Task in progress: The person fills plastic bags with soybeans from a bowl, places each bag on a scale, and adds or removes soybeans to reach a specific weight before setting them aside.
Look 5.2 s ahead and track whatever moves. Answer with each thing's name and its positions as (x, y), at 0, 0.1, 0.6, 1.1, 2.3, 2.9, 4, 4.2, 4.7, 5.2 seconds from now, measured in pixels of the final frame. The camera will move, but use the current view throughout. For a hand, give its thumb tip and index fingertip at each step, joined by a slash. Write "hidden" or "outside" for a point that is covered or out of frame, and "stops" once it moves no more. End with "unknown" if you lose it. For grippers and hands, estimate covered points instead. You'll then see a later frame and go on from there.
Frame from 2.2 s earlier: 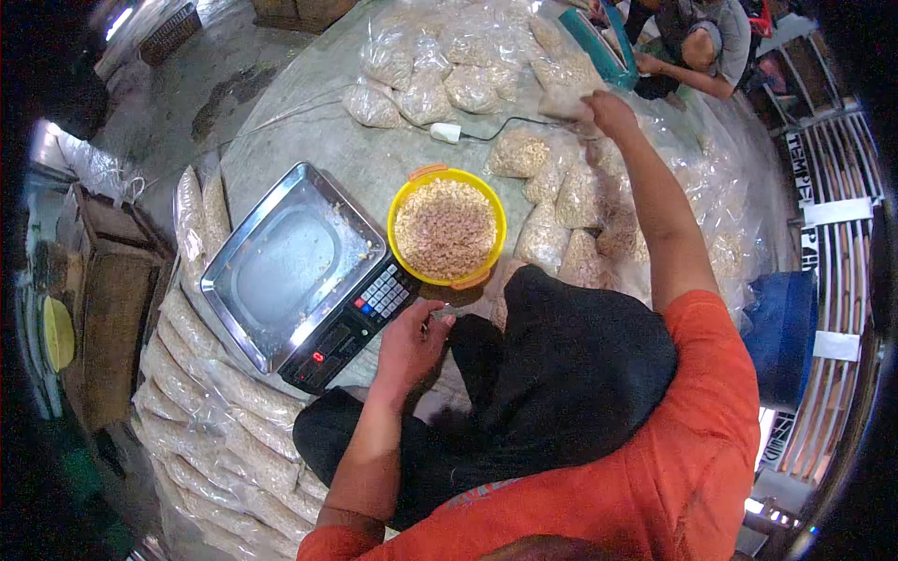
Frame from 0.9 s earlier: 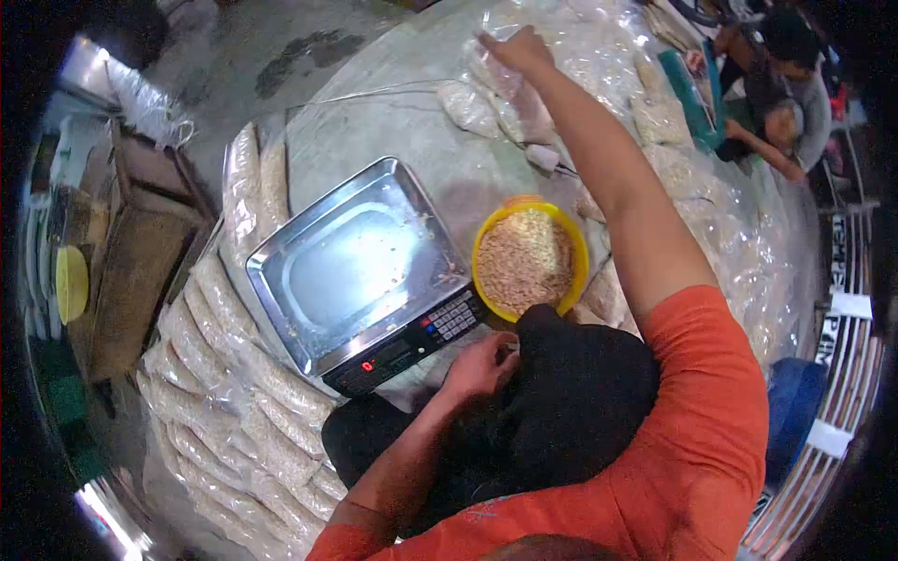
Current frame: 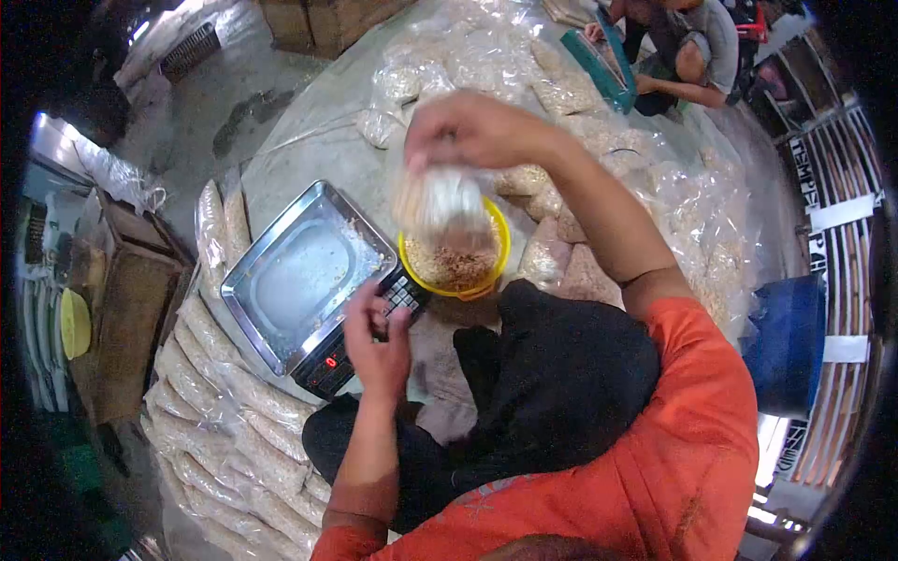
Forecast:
clear plastic bag of soybeans: (442, 203) (438, 274) (433, 337) (285, 252) (314, 255) stops
left hand: (405, 308)/(373, 282) (403, 312)/(340, 280) (415, 386)/(400, 382) (299, 295)/(294, 281) (488, 379)/(476, 367) (477, 372)/(462, 359) (475, 366)/(459, 353) stops
right hand: (417, 165)/(414, 157) (430, 254)/(425, 239) (457, 348)/(447, 328) (348, 232)/(352, 224) (450, 239)/(445, 205) (497, 224)/(506, 208) (455, 261)/(450, 242) (452, 256)/(444, 237) (474, 261)/(466, 246) (368, 281)/(357, 266)

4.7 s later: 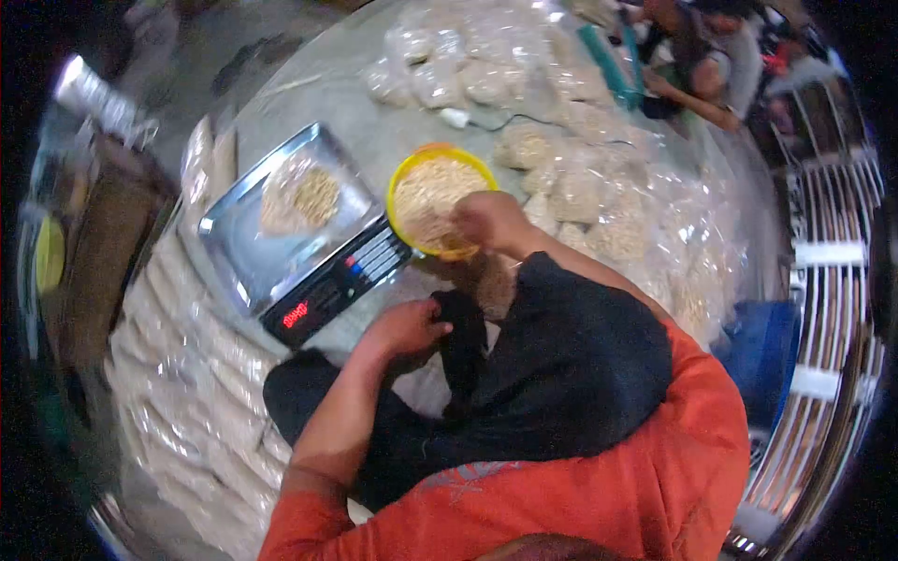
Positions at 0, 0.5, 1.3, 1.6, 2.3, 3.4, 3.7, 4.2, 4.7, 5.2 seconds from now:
left hand: (449, 324)/(437, 311) (449, 327)/(433, 318) (447, 326)/(433, 316) (447, 322)/(433, 311) (443, 318)/(429, 307) (446, 326)/(432, 314) (447, 327)/(432, 313) (447, 325)/(431, 312) (446, 326)/(431, 313) (425, 295)/(423, 282)
right hand: (462, 220)/(457, 205) (355, 221)/(345, 205) (438, 215)/(427, 194) (443, 193)/(441, 183) (321, 185)/(318, 180) (429, 195)/(424, 186) (426, 206)/(422, 195) (433, 228)/(427, 212) (437, 202)/(435, 194) (394, 199)/(395, 174)

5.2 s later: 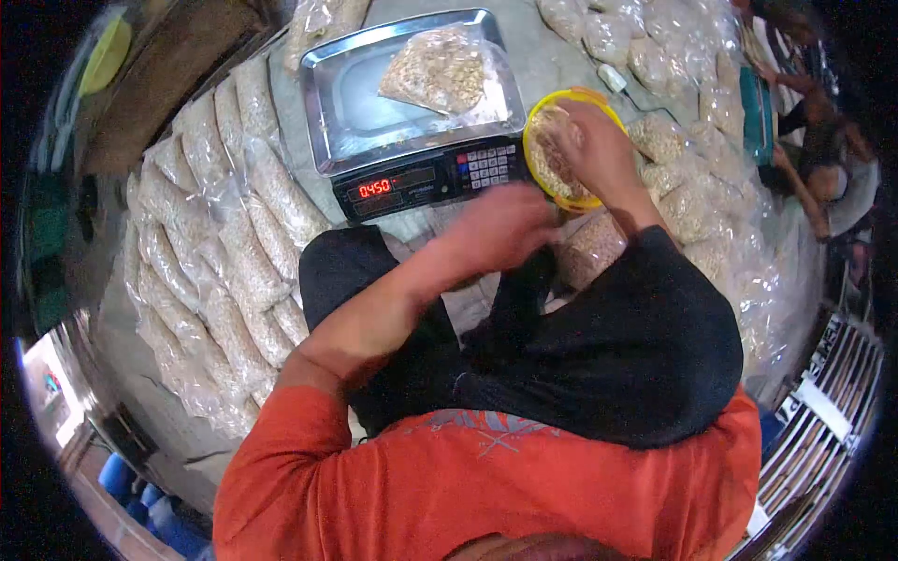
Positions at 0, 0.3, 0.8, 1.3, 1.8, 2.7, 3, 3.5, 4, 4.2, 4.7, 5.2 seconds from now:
clear plastic bag of soybeans: (438, 72) (438, 66) (632, 161) (733, 199) (724, 203) stops
clear plastic bag of soybeans: (606, 36) (606, 36) (606, 36) (606, 36) (606, 38) (612, 107) (530, 157) (581, 172) (535, 161) (493, 119) (411, 72) (411, 83)
left hand: (538, 234)/(540, 219) (442, 99)/(468, 77) (651, 182)/(665, 157) (573, 313)/(580, 281) (553, 263)/(545, 253) (581, 122)/(590, 70) (524, 169)/(501, 159) (549, 201)/(577, 184) (510, 212)/(522, 196) (421, 106)/(426, 100) (441, 152)/(450, 126) (465, 173)/(466, 151)
right hand: (554, 125)/(562, 101) (508, 86)/(510, 53) (747, 148)/(740, 145) (767, 236)/(769, 230) (613, 31)/(637, 40) (685, 49)/(674, 44) (648, 95)/(632, 90) (718, 160)/(692, 148) (677, 138)/(659, 131) (556, 35)/(550, 42) (494, 108)/(487, 91) (510, 112)/(516, 98)

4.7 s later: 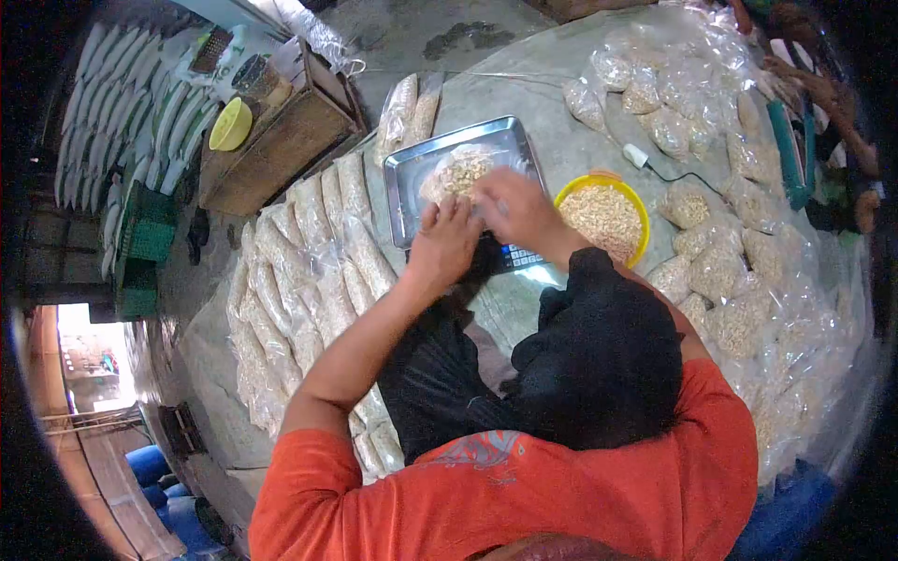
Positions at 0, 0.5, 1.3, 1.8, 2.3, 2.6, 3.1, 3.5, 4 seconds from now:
left hand: (468, 232)/(474, 214) (479, 245)/(480, 230) (548, 325)/(536, 323) (551, 325)/(534, 324) (558, 320)/(545, 319) (546, 324)/(533, 322) (550, 327)/(534, 328) (552, 320)/(538, 317) (554, 320)/(536, 323)
right hand: (481, 198)/(478, 187) (512, 200)/(518, 188) (562, 265)/(570, 254) (541, 222)/(551, 217) (492, 205)/(490, 188) (465, 199)/(459, 178) (467, 191)/(465, 187) (556, 195)/(560, 181) (606, 219)/(610, 212)

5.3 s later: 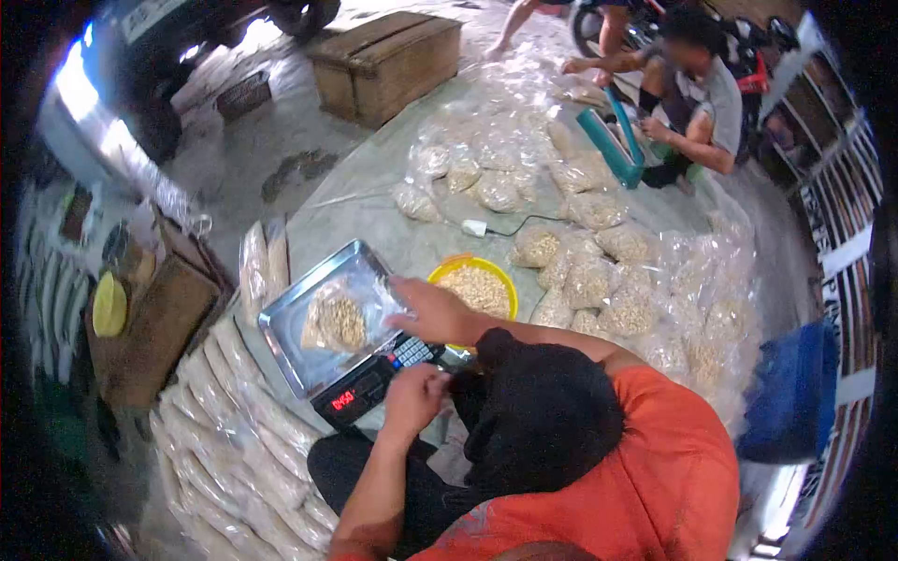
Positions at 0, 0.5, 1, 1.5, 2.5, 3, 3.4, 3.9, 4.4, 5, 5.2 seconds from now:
clear plastic bag of soybeans: (334, 320) (334, 309) (559, 293) (547, 295) (531, 293) stops
clear plastic bag of soybeans: (417, 202) (417, 202) (417, 202) (417, 202) (417, 202) (417, 202) (417, 202) (413, 181) (431, 190) (463, 402) (454, 374)
yellow bowl of soybeans: (471, 296) (471, 296) (471, 296) (471, 296) (469, 302) (443, 271) stops
left hand: (440, 374)/(433, 370) (327, 329)/(326, 322) (535, 310)/(533, 303) (546, 332)/(535, 323) (480, 367)/(465, 346) (481, 374)/(472, 355) (464, 389)/(470, 372) (469, 390)/(478, 372) (474, 376)/(470, 357) (433, 417)/(430, 406) (445, 428)/(443, 413)
right hand: (394, 317)/(400, 278) (374, 298)/(374, 294) (568, 232)/(572, 234) (575, 275)/(571, 271) (498, 326)/(493, 321) (474, 276)/(488, 274) (405, 175)/(426, 178) (415, 144)/(420, 149) (435, 145)/(441, 141) (445, 389)/(445, 381) (430, 368)/(435, 358)

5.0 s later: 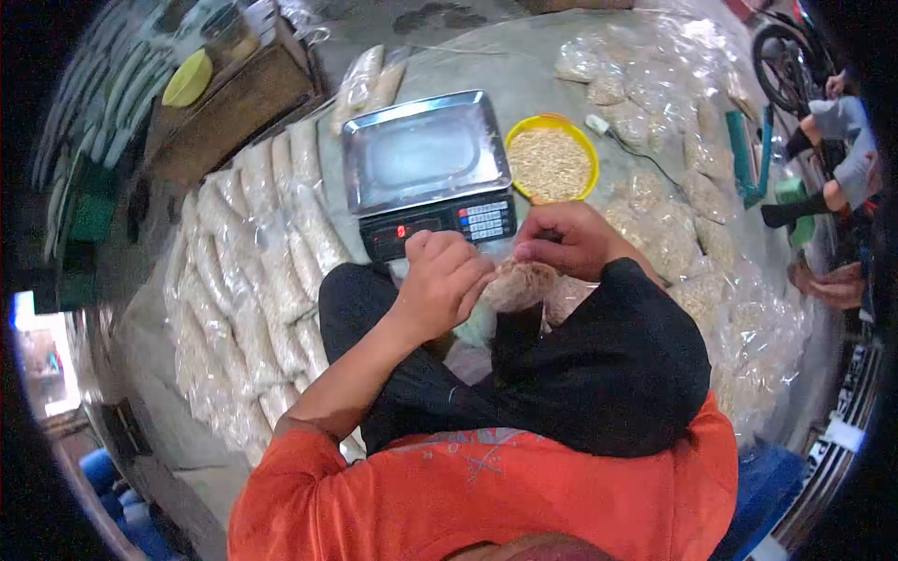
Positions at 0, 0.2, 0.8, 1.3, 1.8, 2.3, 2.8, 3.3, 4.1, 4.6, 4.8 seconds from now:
clear plastic bag of soybeans: (516, 285) (525, 250) (463, 157) (423, 148) stops
left hand: (487, 279)/(491, 264) (494, 295)/(504, 277) (393, 145)/(404, 136) (422, 186)/(424, 171) (533, 278)/(529, 258) (535, 304)/(525, 297) (532, 297)/(518, 293) (532, 292)/(519, 288) (529, 296)/(517, 289) (524, 295)/(512, 292) (520, 290)/(522, 281)
right hand: (519, 253)/(521, 246) (522, 217)/(528, 214) (480, 82)/(492, 80) (474, 126)/(479, 118) (511, 160)/(519, 141) (549, 193)/(557, 178) (555, 195)/(562, 186) (551, 190)/(558, 174) (537, 187)/(543, 170) (465, 163)/(482, 132) (459, 141)/(459, 134)

